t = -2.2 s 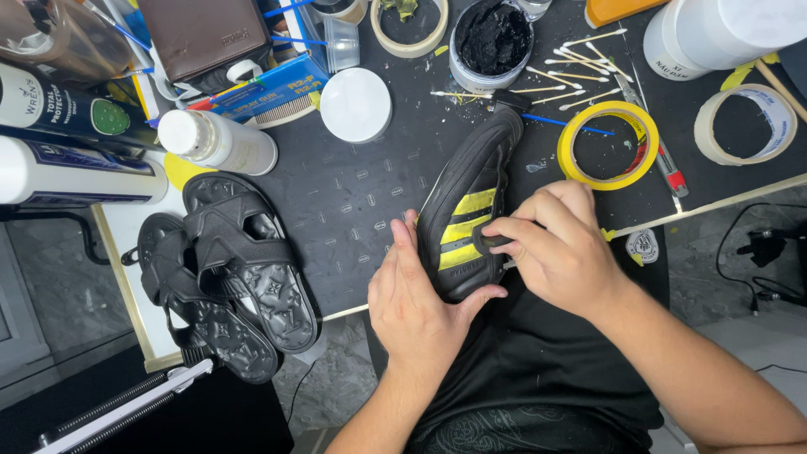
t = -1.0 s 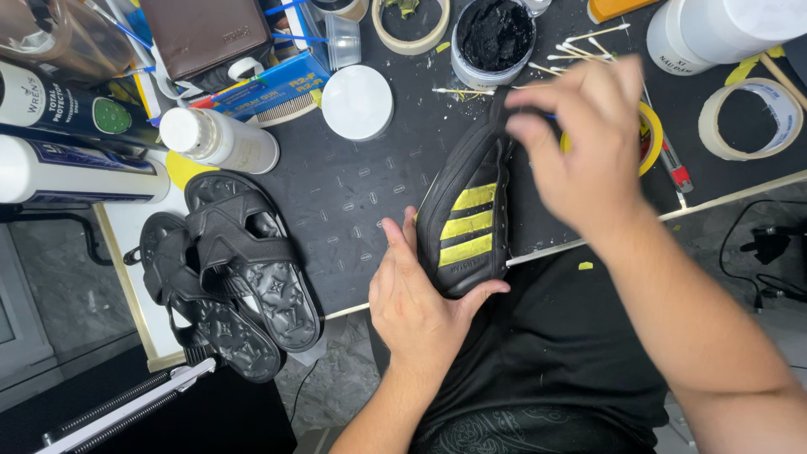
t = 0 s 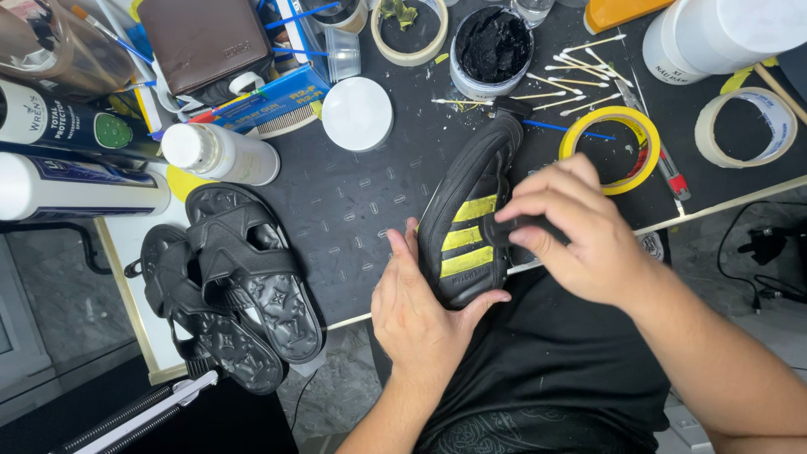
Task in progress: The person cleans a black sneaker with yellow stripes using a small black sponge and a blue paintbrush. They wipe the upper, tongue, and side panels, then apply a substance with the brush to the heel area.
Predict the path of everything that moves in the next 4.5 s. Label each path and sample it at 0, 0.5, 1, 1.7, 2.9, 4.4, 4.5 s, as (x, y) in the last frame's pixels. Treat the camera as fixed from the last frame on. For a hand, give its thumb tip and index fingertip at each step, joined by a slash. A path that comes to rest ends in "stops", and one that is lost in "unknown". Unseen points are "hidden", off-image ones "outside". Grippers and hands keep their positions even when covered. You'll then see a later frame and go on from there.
small black sponge: (499, 230) (467, 253) (481, 245) (480, 238) (450, 265) (481, 221) (457, 265)
right hand: (512, 238)/(508, 216) (487, 265)/(473, 245) (501, 256)/(482, 245) (505, 255)/(476, 250) (465, 277)/(453, 249) (492, 236)/(483, 219) (477, 273)/(460, 258)

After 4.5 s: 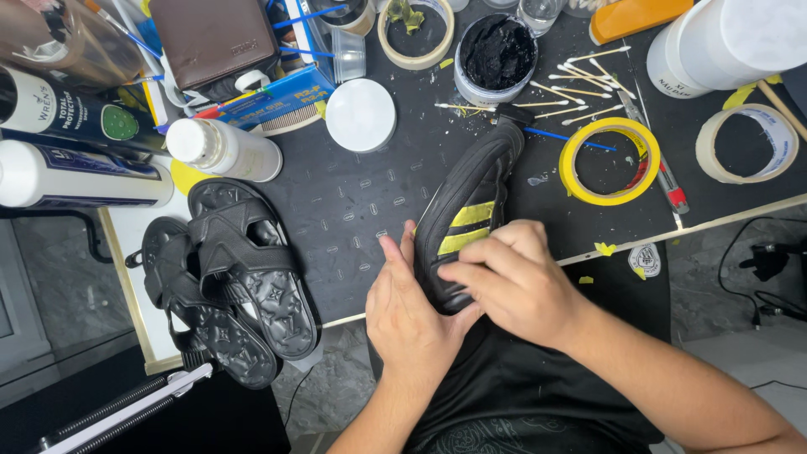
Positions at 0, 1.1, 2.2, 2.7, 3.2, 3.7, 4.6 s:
black sneaker with yellow stripes: (465, 208) (466, 219) (455, 217) (452, 221) (451, 228) (435, 202) (459, 217)
small black sponge: (451, 271) (545, 195) (505, 230) (567, 200) (588, 196) (590, 192) (576, 152)
left hand: (496, 298)/(379, 238) (503, 304)/(370, 236) (467, 286)/(351, 211) (434, 276)/(358, 216) (350, 245)/(423, 226) (418, 254)/(362, 209) (545, 341)/(522, 293)
right hand: (470, 279)/(454, 264) (549, 200)/(544, 184) (521, 236)/(506, 226) (569, 204)/(579, 188) (590, 207)/(606, 186) (593, 205)/(609, 184) (574, 165)/(585, 146)

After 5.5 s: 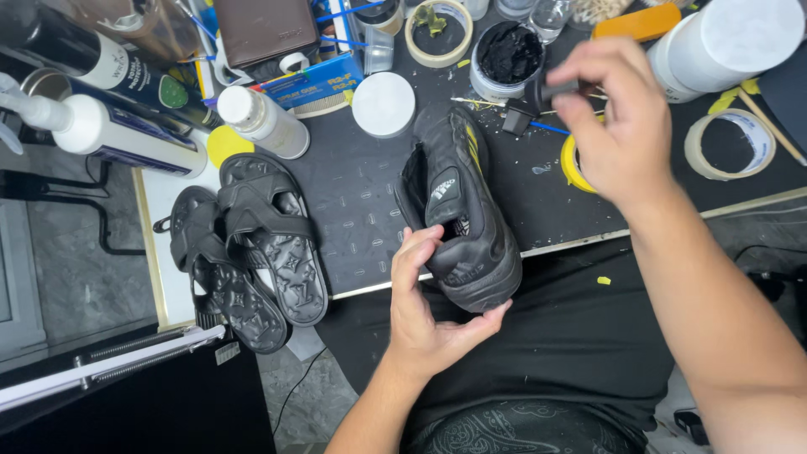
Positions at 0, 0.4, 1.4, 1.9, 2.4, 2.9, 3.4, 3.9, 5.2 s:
black sneaker with yellow stripes: (459, 208) (508, 212) (508, 196) (508, 189) (503, 188) (495, 188) (509, 189) (480, 196) (488, 188)
small black sponge: (547, 91) (568, 207) (554, 214) (563, 189) (550, 213) (554, 179) (559, 234) (517, 218) (558, 121)
left hand: (502, 304)/(429, 242) (524, 291)/(471, 224) (521, 304)/(472, 242) (520, 299)/(472, 237) (512, 302)/(457, 242) (504, 301)/(430, 245) (508, 315)/(430, 242) (475, 312)/(407, 231) (550, 283)/(527, 229)
right hand: (562, 110)/(564, 87) (546, 212)/(546, 203) (531, 221)/(531, 213) (543, 203)/(538, 194) (520, 230)/(518, 220) (538, 202)/(530, 190) (524, 266)/(507, 253) (499, 229)/(489, 223) (556, 133)/(562, 119)

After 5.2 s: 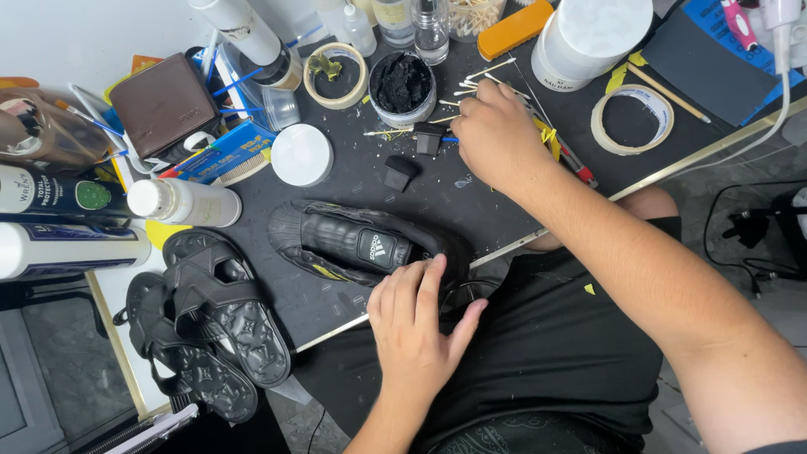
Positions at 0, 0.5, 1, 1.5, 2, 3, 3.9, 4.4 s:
black sneaker with yellow stripes: (366, 246) (371, 254) (371, 254) (371, 254) (371, 254) (351, 250) stops
blue paintbrush: (450, 140) (447, 156) (443, 159) (438, 163) (428, 147) (447, 93) (497, 120) (486, 121)
left hand: (479, 304)/(437, 261) (451, 286)/(437, 261) (542, 120)/(533, 108) (439, 85)/(436, 71) (365, 219)/(358, 219) (442, 286)/(425, 265) (423, 306)/(390, 247) (427, 316)/(387, 250)
right hand: (466, 149)/(467, 135) (462, 160)/(462, 146) (452, 147)/(448, 129) (448, 173)/(452, 151) (450, 170)/(435, 156) (444, 93)/(434, 85) (489, 123)/(478, 109) (483, 123)/(473, 110)

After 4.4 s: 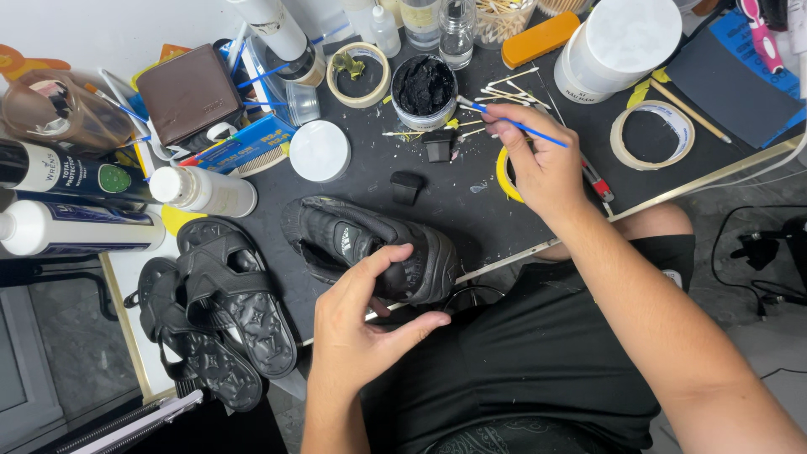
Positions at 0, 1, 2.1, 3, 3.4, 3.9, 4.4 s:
black sneaker with yellow stripes: (368, 250) (356, 248) (353, 247) (357, 233) stops
blue paintbrush: (513, 122) (523, 247) (516, 242) (517, 298) (503, 325) (530, 260) (530, 256)
left hand: (439, 315)/(402, 248) (399, 264)/(398, 241) (400, 267)/(399, 242) (404, 259)/(404, 229) (357, 281)/(400, 224) (353, 290)/(401, 228) (347, 304)/(398, 233)
right hand: (501, 125)/(492, 112) (499, 266)/(490, 259) (489, 263)/(482, 256) (489, 288)/(485, 276) (481, 311)/(474, 298) (501, 261)/(496, 252) (499, 258)/(496, 249)

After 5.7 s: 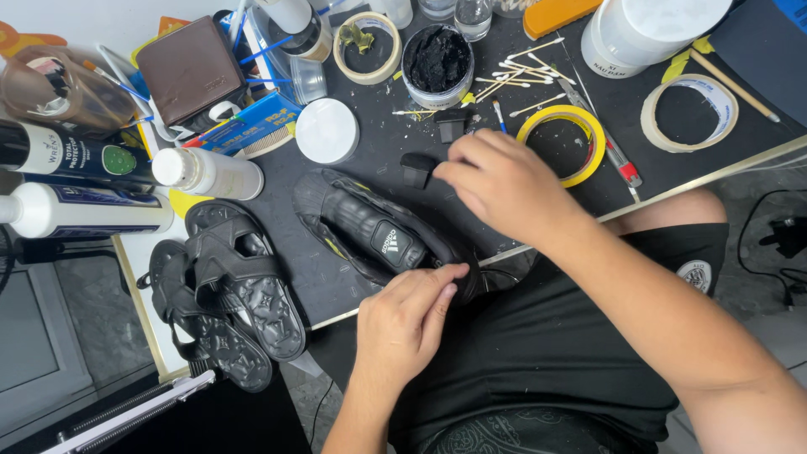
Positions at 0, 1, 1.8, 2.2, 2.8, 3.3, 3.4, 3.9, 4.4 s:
black sneaker with yellow stripes: (381, 235) (352, 232) stops
small black sponge: (417, 169) (475, 170) (454, 189) (457, 206) (466, 199) (453, 221) (453, 206) (457, 198) (452, 170)
left hand: (453, 285)/(462, 269) (432, 210)/(434, 189) (426, 208)/(427, 186) (426, 211)/(428, 191) (428, 213)/(433, 194) (426, 211)/(431, 193) (425, 210)/(430, 191) (426, 212)/(430, 194) (422, 217)/(426, 198)
right hand: (461, 189)/(441, 175) (468, 184)/(466, 152) (459, 221)/(459, 194) (458, 231)/(459, 212) (464, 226)/(465, 211) (452, 248)/(451, 234) (454, 231)/(453, 218) (463, 219)/(458, 210) (457, 188)/(455, 176)

